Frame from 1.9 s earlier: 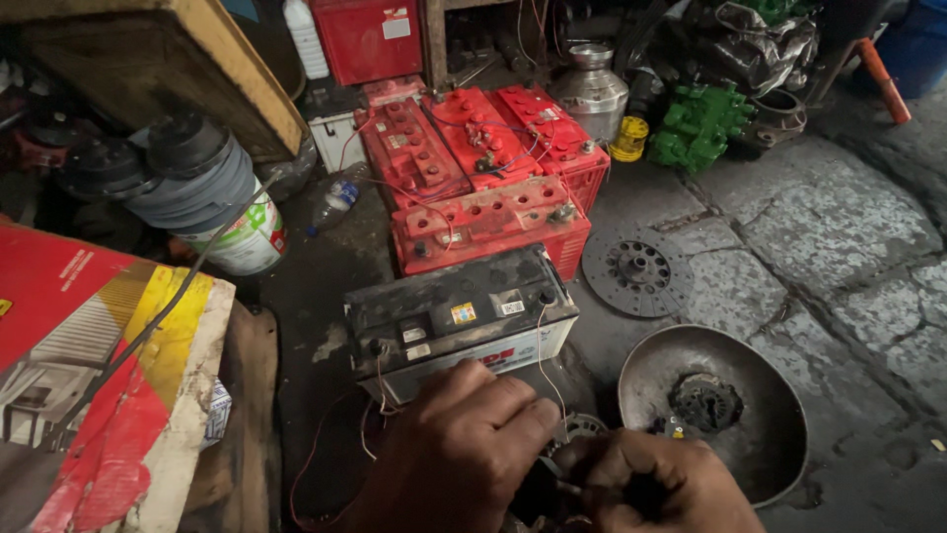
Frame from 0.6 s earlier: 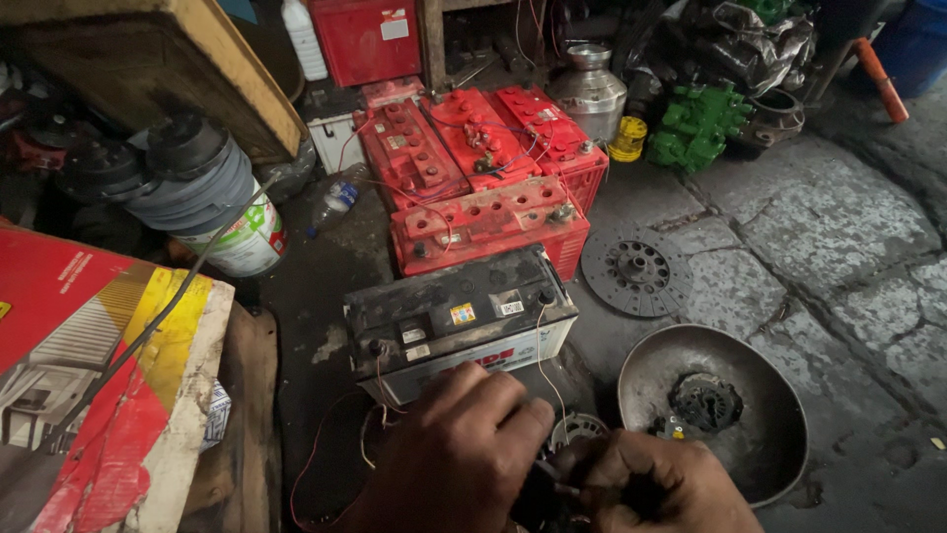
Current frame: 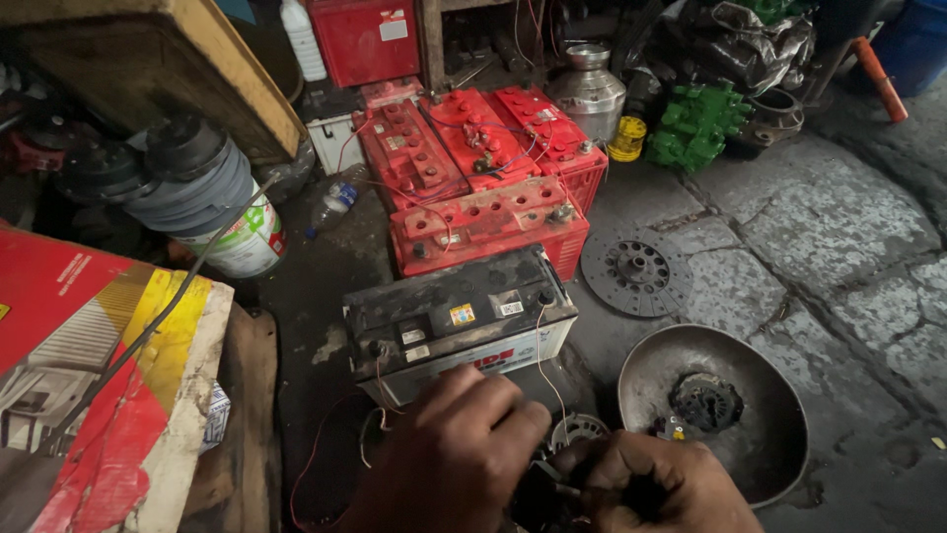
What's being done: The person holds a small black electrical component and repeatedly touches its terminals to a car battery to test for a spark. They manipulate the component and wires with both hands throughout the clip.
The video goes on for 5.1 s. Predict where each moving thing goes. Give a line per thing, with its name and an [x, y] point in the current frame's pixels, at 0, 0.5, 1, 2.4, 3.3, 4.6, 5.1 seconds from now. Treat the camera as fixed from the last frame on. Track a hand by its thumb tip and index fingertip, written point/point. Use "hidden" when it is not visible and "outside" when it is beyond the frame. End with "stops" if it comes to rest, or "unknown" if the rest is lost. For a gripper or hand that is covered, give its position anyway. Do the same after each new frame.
right hand: [604, 508]/[594, 500] [608, 510]/[603, 508] [607, 506]/[606, 508] stops

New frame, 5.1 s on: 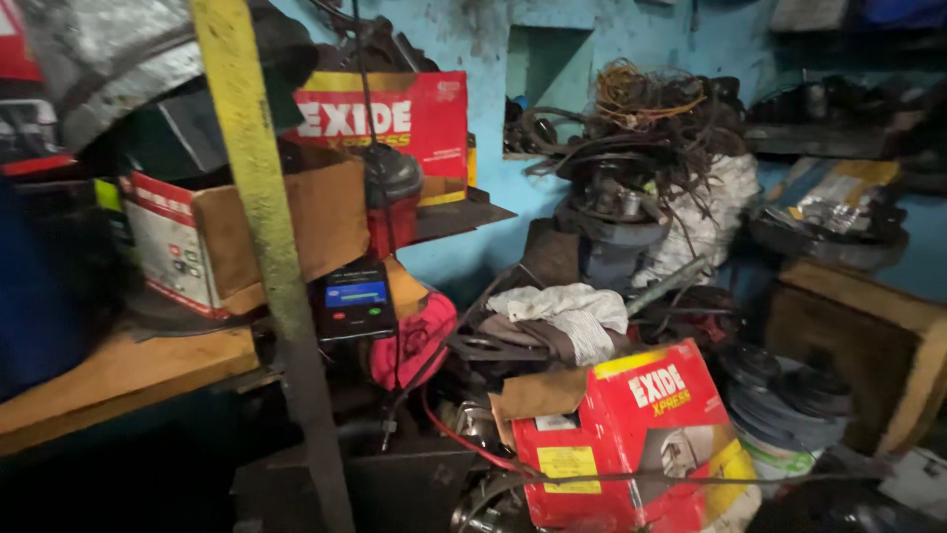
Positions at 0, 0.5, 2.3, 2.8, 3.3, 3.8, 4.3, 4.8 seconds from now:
black smartphone: [355, 299] [355, 299] [355, 299] [363, 299] outside outside hidden hidden

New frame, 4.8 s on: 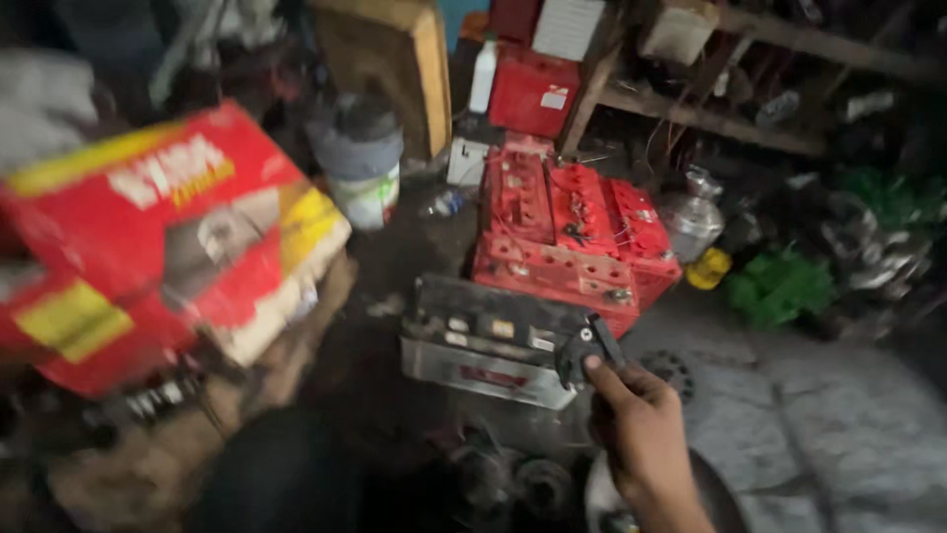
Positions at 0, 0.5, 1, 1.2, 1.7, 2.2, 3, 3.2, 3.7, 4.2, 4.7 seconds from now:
small black electrical component: [586, 352] [593, 355] [574, 377] [576, 381] [560, 379] [565, 378] [554, 354] [559, 357] [559, 361] [562, 364] [545, 365]
thin white wire: hidden hidden hidden [538, 438] [538, 413] [535, 434] stops
left hand: [327, 335]/[338, 322] [497, 397]/[480, 367] [579, 390]/[581, 386] [569, 371]/[569, 382] [552, 357]/[557, 374] [553, 361]/[552, 375] [545, 366]/[541, 342] [548, 371]/[542, 345] [552, 374]/[550, 355] [566, 386]/[554, 357] [561, 390]/[540, 336]
right hand: [594, 364]/[600, 390] [595, 369]/[611, 394] [592, 395]/[595, 417] [613, 378]/[596, 394] [602, 402]/[586, 387] [602, 408]/[593, 400] [611, 394]/[606, 392] [604, 398]/[601, 393] stops

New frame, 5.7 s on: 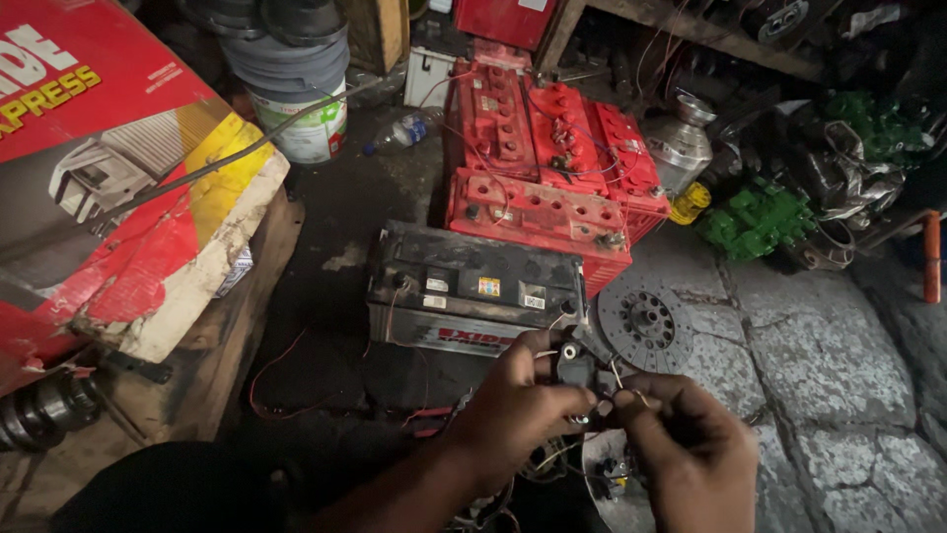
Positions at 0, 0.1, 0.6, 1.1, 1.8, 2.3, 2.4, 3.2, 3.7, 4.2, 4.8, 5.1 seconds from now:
small black electrical component: [577, 367] [578, 369] [582, 366] [577, 365] [568, 364] [543, 341] [543, 340] [554, 339] [557, 337] [558, 336] [561, 341] [565, 341]
thin white wire: [562, 450] [563, 452] [562, 465] [562, 468] [567, 460] [555, 396] [554, 400] [562, 404] [563, 406] [565, 407] stops
left hand: [586, 394]/[565, 346] [587, 399]/[569, 349] [581, 393]/[579, 359] [579, 383]/[575, 367] [571, 375]/[570, 371] [524, 342]/[529, 352] [524, 340]/[527, 352] [537, 345]/[539, 348] [539, 343]/[544, 352] [544, 358]/[545, 354] [543, 346]/[547, 354] [544, 347]/[545, 358]
right hand: [630, 405]/[625, 387] [625, 407]/[622, 393] [613, 404]/[612, 391] [604, 409]/[607, 400] [583, 420]/[587, 405] [651, 430]/[624, 399] [652, 428]/[631, 399] [630, 395]/[635, 382] [633, 387]/[641, 378] stops

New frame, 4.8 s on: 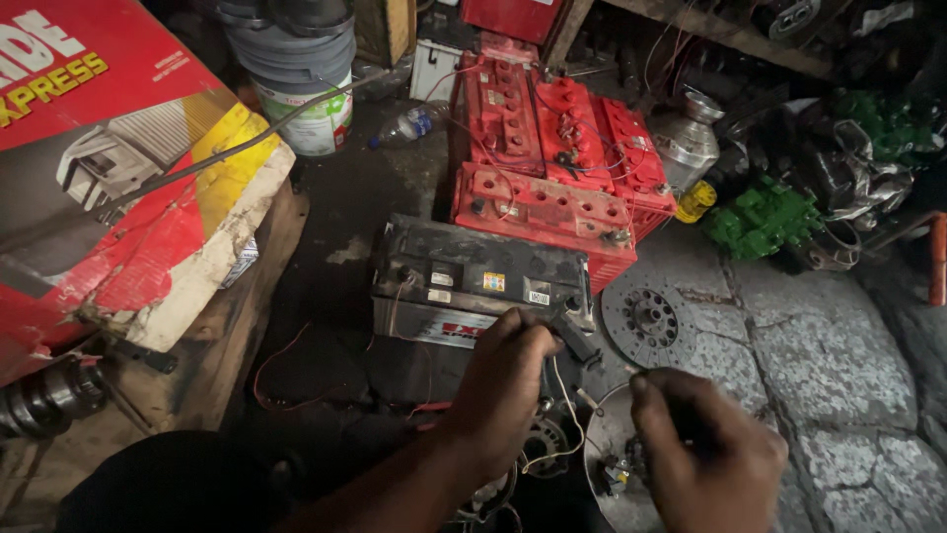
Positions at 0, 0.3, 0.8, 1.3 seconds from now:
left hand: [549, 341]/[552, 349] [550, 342]/[550, 354] [554, 346]/[556, 355] [550, 365]/[552, 356]

